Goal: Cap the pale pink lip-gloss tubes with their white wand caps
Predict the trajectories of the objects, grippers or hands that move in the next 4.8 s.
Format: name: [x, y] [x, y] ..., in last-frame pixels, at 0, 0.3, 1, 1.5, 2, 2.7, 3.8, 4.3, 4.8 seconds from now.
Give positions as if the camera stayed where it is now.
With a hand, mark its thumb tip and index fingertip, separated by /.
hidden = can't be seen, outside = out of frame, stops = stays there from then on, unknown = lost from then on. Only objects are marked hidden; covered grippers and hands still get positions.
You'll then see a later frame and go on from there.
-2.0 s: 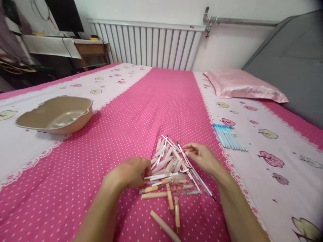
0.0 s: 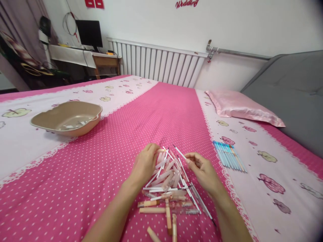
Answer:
peach tube barrel: [160, 151] [161, 151] [165, 155] [173, 160] [161, 145] [152, 144] [173, 165] stops
thin white wand: [181, 153] [181, 155] [183, 156] [186, 161] [167, 139] [154, 133] [181, 160] stops
left hand: [158, 152]/[161, 152] [157, 151]/[161, 152] [162, 157]/[167, 156] [170, 162]/[170, 166] [160, 150]/[164, 150] [152, 147]/[155, 145] [170, 167]/[172, 172] [174, 168]/[177, 171] [174, 168]/[177, 173]
right hand: [187, 159]/[184, 158] [189, 157]/[185, 157] [190, 156]/[187, 152] [185, 159]/[183, 146] [196, 152]/[194, 142] [184, 171]/[181, 161] [191, 153]/[195, 140] [185, 157]/[187, 146] [184, 158]/[185, 146]

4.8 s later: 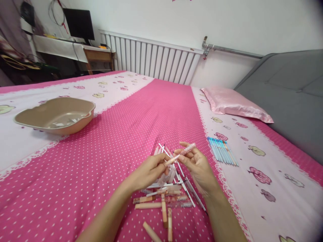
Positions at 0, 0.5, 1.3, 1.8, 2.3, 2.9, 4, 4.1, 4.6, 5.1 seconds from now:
peach tube barrel: [171, 161] [166, 160] [157, 151] [156, 151] [157, 151] [157, 151] [159, 156] [159, 156] [159, 158] [162, 161]
thin white wand: [177, 157] [173, 157] [163, 146] [162, 146] [163, 146] [163, 146] [167, 153] [167, 154] [168, 157] [169, 162]
pale pink tube cap: [189, 149] [203, 144] hidden hidden hidden hidden hidden hidden hidden hidden
left hand: [169, 164]/[172, 169] [165, 161]/[167, 167] [157, 152]/[159, 157] [158, 152]/[158, 158] [159, 151]/[158, 158] [157, 153]/[158, 158] [159, 157]/[162, 158] [158, 159]/[163, 158] [157, 160]/[162, 159] [159, 163]/[164, 165]
right hand: [179, 155]/[180, 143] [193, 146]/[196, 138] [173, 162]/[165, 154] [167, 163]/[165, 167] [169, 167]/[158, 166] [174, 162]/[170, 163] [174, 157]/[171, 149] [174, 158]/[174, 152] [174, 159]/[173, 156] [170, 163]/[168, 161]

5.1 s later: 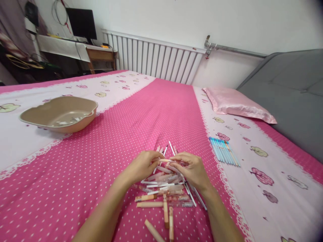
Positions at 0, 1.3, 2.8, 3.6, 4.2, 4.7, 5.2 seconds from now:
peach tube barrel: [164, 160] [162, 158] [168, 168] stops
thin white wand: [171, 161] [170, 159] [189, 148] [191, 148] [190, 148] [188, 149] [187, 150]
left hand: [160, 162]/[166, 164] [159, 158]/[163, 162] [164, 159]/[166, 153] [159, 158]/[162, 150] [165, 158]/[164, 156] stops
right hand: [172, 162]/[170, 160] [174, 162]/[173, 157] [202, 144]/[199, 148] [207, 144]/[201, 146] [205, 143]/[198, 146] [204, 144]/[197, 146] [201, 144]/[194, 146]

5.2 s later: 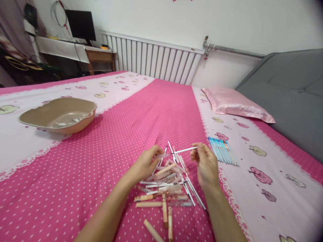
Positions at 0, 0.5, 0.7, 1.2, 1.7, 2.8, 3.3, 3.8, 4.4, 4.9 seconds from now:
thin white wand: [185, 150] [181, 151] [181, 152] [171, 157] [158, 142] [176, 161] [175, 160] hidden hidden hidden
pale pink tube cap: hidden hidden hidden hidden hidden [193, 144] [186, 147] [185, 147] [186, 146] [185, 144]
translucent pale pink tube: [162, 156] [164, 157] [164, 157] [164, 159] [154, 149] [170, 167] [171, 163] [172, 164] [173, 165] [172, 162]
left hand: [160, 158]/[163, 156] [161, 159]/[165, 157] [161, 158]/[165, 157] [166, 160]/[170, 159] [156, 152]/[157, 149] [174, 172]/[175, 171] [175, 169]/[176, 167] [176, 171]/[177, 170] [180, 174]/[176, 167] [175, 168]/[176, 168]
right hand: [199, 144]/[192, 146] [195, 145]/[186, 145] [194, 145]/[186, 145] [178, 151]/[170, 148] [186, 160]/[185, 158] [189, 149]/[189, 144] [179, 155]/[180, 148] [178, 156]/[178, 148] [176, 157]/[180, 153] [179, 155]/[175, 145]

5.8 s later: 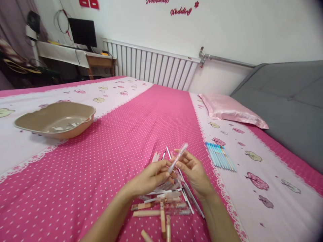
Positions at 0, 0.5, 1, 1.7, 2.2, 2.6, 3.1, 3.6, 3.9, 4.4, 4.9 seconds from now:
pale pink tube cap: [183, 149] [184, 150] [187, 153] [184, 151] [184, 148] [186, 143] [188, 142] [161, 132] [166, 186] outside outside
translucent pale pink tube: [172, 167] [172, 169] [173, 169] [173, 170] [175, 167] [177, 162] [177, 156] [164, 152] [175, 189] outside outside
left hand: [176, 174]/[178, 174] [176, 175]/[178, 174] [177, 176]/[179, 173] [178, 177]/[179, 174] [181, 175]/[179, 171] [182, 172]/[180, 166] [181, 167]/[177, 166] [170, 155]/[166, 156] [182, 191]/[175, 183] [104, 237]/[104, 200] outside/[106, 207]
right hand: [177, 162]/[175, 151] [177, 163]/[176, 149] [174, 164]/[176, 151] [176, 163]/[176, 151] [177, 164]/[173, 151] [180, 159]/[174, 147] [182, 160]/[176, 145] [162, 172]/[165, 163] [178, 200]/[171, 189] outside outside

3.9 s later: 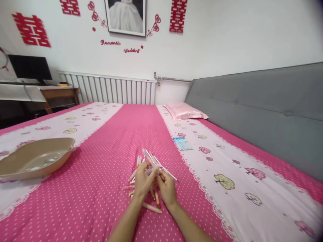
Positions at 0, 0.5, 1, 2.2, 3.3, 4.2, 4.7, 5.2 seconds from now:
pale pink tube cap: [148, 169] [210, 186] [205, 190] [192, 162] [187, 158] stops
translucent pale pink tube: [154, 169] [215, 200] [212, 202] [199, 170] [192, 166] stops
left hand: [157, 167]/[154, 167] [115, 217]/[106, 202] [121, 226]/[109, 206] outside/[110, 219] stops
right hand: [156, 172]/[152, 171] [219, 202]/[212, 204] [215, 204]/[212, 208] [203, 171]/[202, 173] [195, 168]/[195, 169] stops

